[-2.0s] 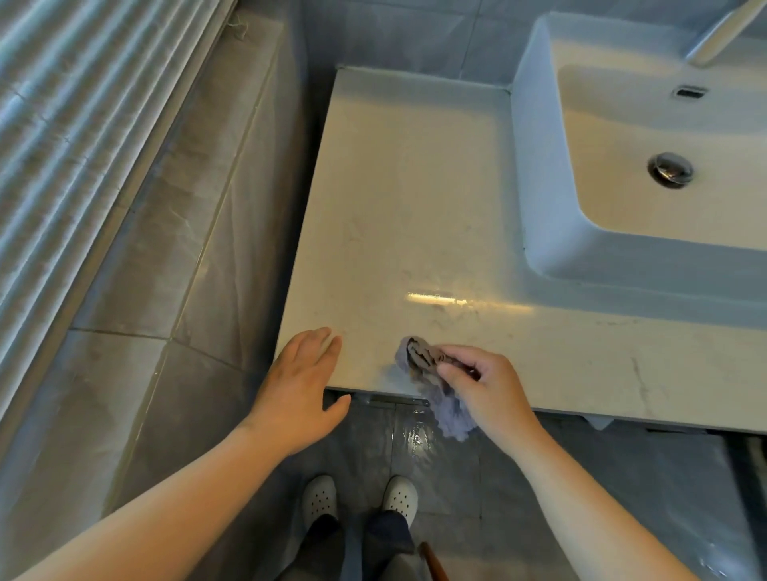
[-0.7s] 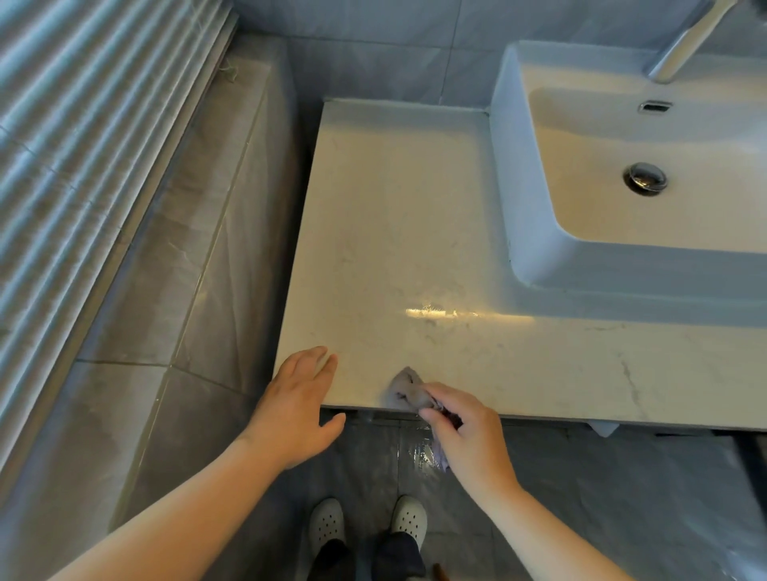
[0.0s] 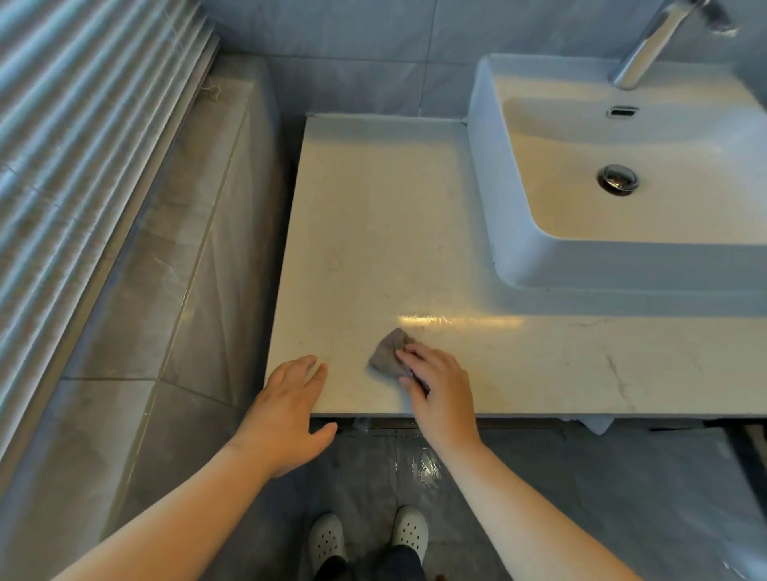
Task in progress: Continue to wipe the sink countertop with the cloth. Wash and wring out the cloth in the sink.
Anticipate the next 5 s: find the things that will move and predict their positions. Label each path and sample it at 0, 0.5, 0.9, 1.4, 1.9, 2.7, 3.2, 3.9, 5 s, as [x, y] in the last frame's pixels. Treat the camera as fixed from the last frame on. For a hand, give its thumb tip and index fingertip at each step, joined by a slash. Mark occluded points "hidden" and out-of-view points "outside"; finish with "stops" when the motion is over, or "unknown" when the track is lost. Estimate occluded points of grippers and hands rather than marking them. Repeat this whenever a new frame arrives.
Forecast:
gray cleaning cloth: [397, 357] [449, 420] [480, 374] [401, 424] [678, 334] outside [753, 73] outside [685, 71]
left hand: [341, 414]/[325, 351] [342, 414]/[328, 360] [349, 438]/[339, 385] [321, 435]/[310, 388] [498, 315]/[479, 270] outside [765, 69]/[741, 58] [766, 44]/outside [692, 32]/[695, 20]
right hand: [404, 378]/[399, 350] [458, 411]/[457, 384] [484, 392]/[488, 369] [404, 403]/[397, 379] [686, 299]/[680, 264] outside outside outside outside

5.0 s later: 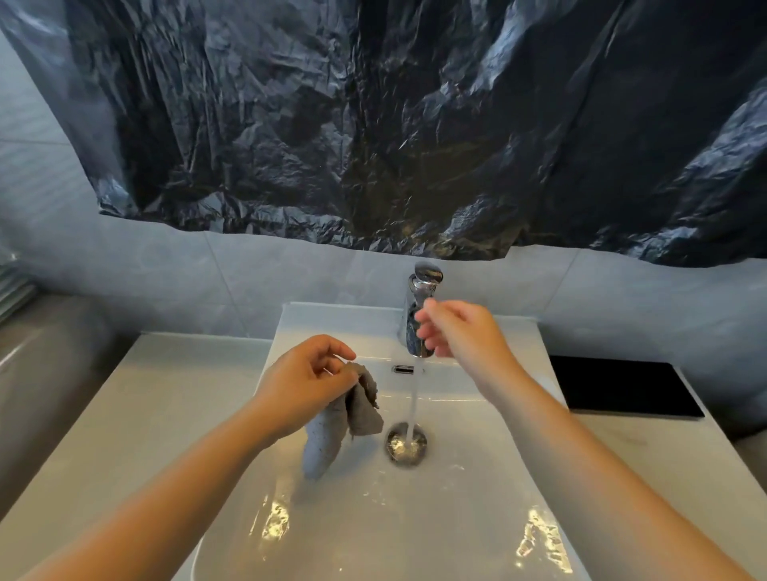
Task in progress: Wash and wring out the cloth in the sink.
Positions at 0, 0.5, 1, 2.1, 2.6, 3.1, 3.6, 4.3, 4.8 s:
gray cleaning cloth: [342, 413] [369, 423] [401, 438] [400, 421] [396, 421] [389, 420] [392, 419] [401, 420] [408, 418]
left hand: [355, 369]/[356, 358] [357, 376]/[369, 364] [394, 392]/[365, 407] [383, 386]/[369, 401] [393, 371]/[397, 396] [392, 378]/[399, 396] [381, 378]/[388, 400] [405, 424]/[405, 419] [397, 373]/[412, 379]
right hand: [429, 305]/[415, 322] [400, 411]/[407, 409] [435, 361]/[443, 384] [438, 385]/[438, 404] [440, 388]/[440, 389] [411, 402]/[410, 415] [434, 413]/[423, 415] [431, 368]/[418, 365] [432, 411]/[419, 418]

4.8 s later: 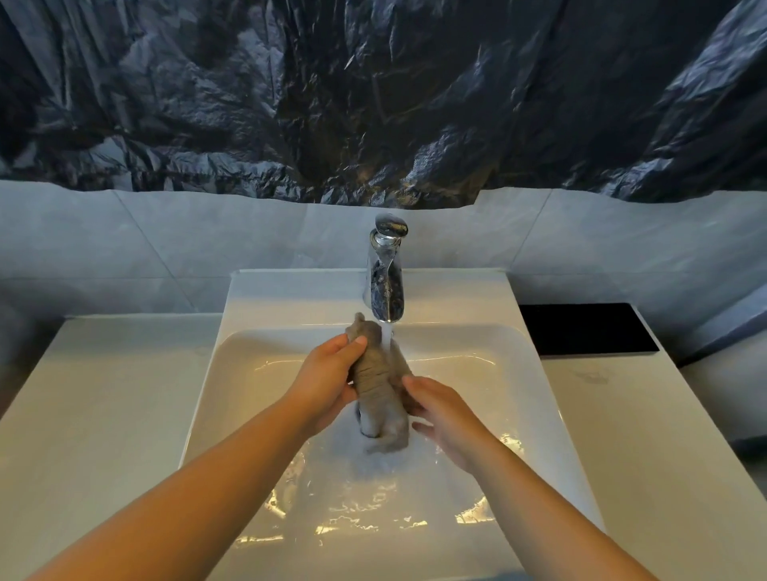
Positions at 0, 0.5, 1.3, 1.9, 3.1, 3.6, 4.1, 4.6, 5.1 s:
gray cleaning cloth: [379, 386] [398, 386] [361, 378] [362, 376] [370, 389] [396, 391] [381, 446] [414, 471] [401, 487]
left hand: [364, 340]/[381, 345] [384, 386]/[380, 367] [339, 329]/[368, 358] [361, 349]/[349, 343] [339, 341]/[352, 356] [369, 355]/[383, 370] [367, 435]/[365, 397] [386, 429]/[379, 429] [350, 470]/[319, 464]
right hand: [404, 375]/[391, 383] [413, 338]/[397, 349] [390, 347]/[382, 358] [432, 288]/[427, 265] [419, 385]/[405, 381] [423, 356]/[412, 358] [401, 385]/[389, 392] [414, 396]/[404, 400] [458, 409]/[499, 442]

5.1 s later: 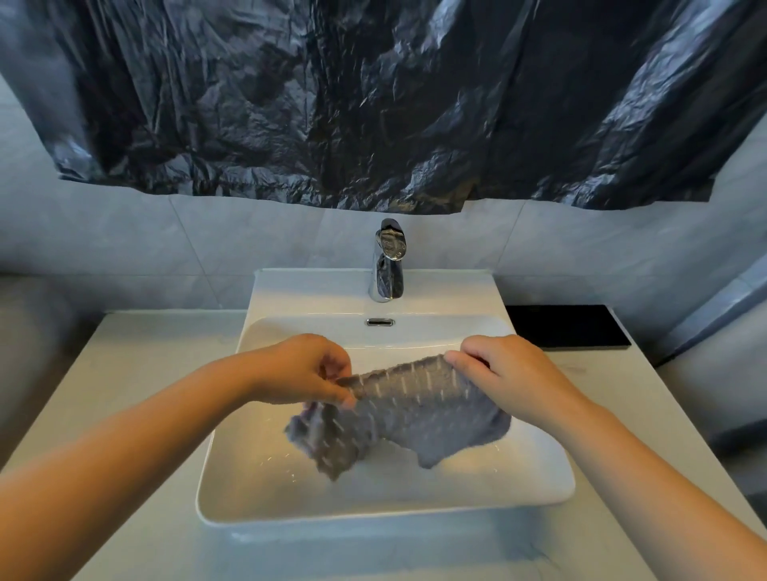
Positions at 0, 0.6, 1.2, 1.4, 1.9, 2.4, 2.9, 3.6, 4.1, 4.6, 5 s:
gray cleaning cloth: [401, 411] [392, 355] [390, 435] [388, 446] [384, 443] [381, 432] [382, 432] [332, 431] stops
left hand: [362, 400]/[339, 393] [347, 300]/[311, 300] [346, 460]/[303, 451] [344, 482]/[302, 475] [321, 425]/[313, 432] [326, 393]/[322, 393] [334, 403]/[325, 396] [277, 391]/[283, 386] [299, 400]/[289, 419] [312, 393]/[303, 398] [318, 392]/[308, 381]
right hand: [445, 352]/[476, 378] [486, 322]/[511, 320] [480, 458]/[502, 459] [471, 478]/[495, 477] [453, 433]/[477, 429] [435, 403]/[446, 404] [432, 401]/[441, 399] [337, 383]/[339, 390] [355, 419]/[353, 426] [356, 443]/[341, 445] [362, 451]/[345, 448]

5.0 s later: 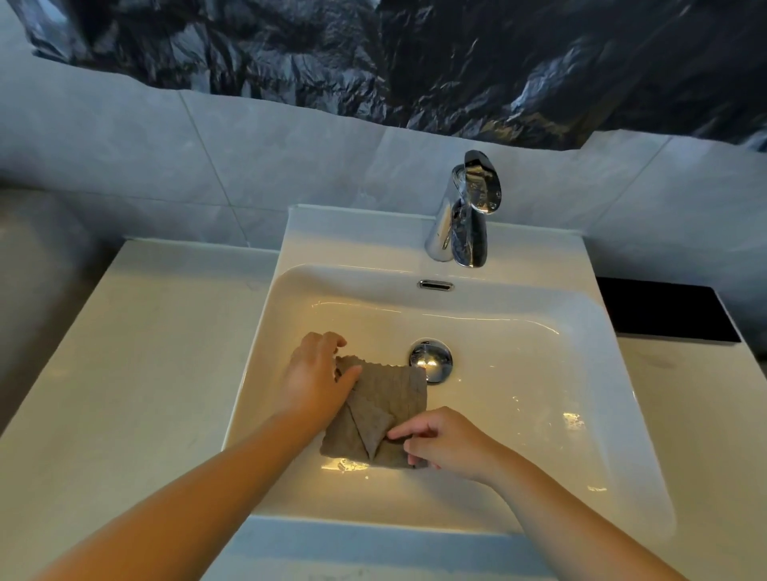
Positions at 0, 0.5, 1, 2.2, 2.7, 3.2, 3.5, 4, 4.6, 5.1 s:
gray cleaning cloth: [375, 413] [386, 413] [379, 414] [493, 417] [490, 436] [500, 427] [503, 404] [497, 395] [544, 419] [536, 396]
left hand: [356, 363]/[345, 348] [373, 414]/[363, 421] [345, 420]/[329, 406] [479, 358]/[482, 355] [463, 413]/[460, 401] [466, 434]/[454, 413] [494, 445]/[497, 442] [503, 423]/[471, 393] [565, 454]/[541, 476] [560, 439]/[520, 445]
right hand: [405, 440]/[385, 433] [460, 415]/[449, 418] [416, 437]/[428, 449] [545, 396]/[540, 392] [519, 428]/[519, 424] [532, 405]/[539, 394] [547, 359]/[539, 338] [513, 342]/[512, 377] [626, 380]/[574, 340] [606, 331]/[560, 364]

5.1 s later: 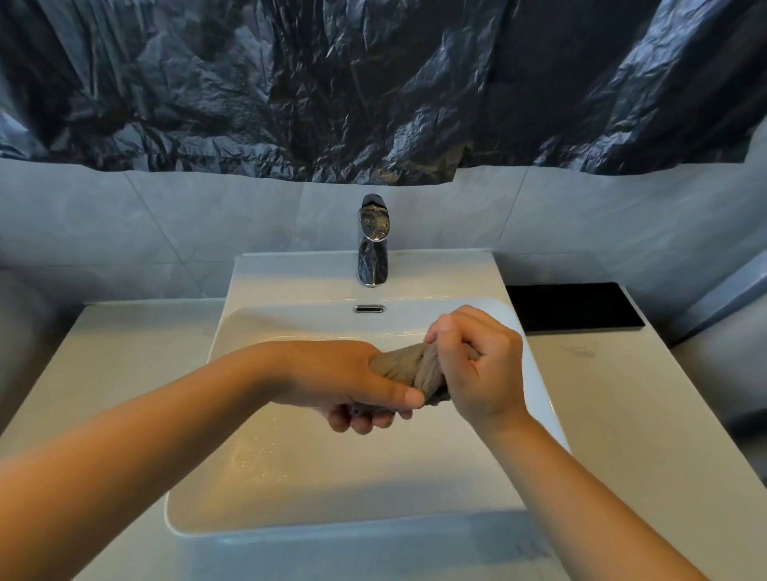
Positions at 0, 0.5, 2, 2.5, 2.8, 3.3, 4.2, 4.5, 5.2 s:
gray cleaning cloth: [410, 373] [412, 379] [422, 385] [431, 363] [430, 386] [423, 398] [435, 384] [429, 384] [458, 394]
left hand: [425, 401]/[403, 414] [414, 392]/[388, 380] [433, 404]/[406, 392] [424, 354]/[421, 376] [440, 408]/[425, 419] [419, 409]/[401, 392] [444, 391]/[432, 418] [443, 400]/[417, 415] [465, 414]/[443, 398]
right hand: [448, 314]/[433, 347] [417, 339]/[422, 368] [426, 342]/[427, 379] [472, 349]/[456, 322] [471, 341]/[442, 359] [433, 371]/[440, 397] [471, 333]/[437, 356] [452, 348]/[434, 381] [503, 382]/[491, 388]

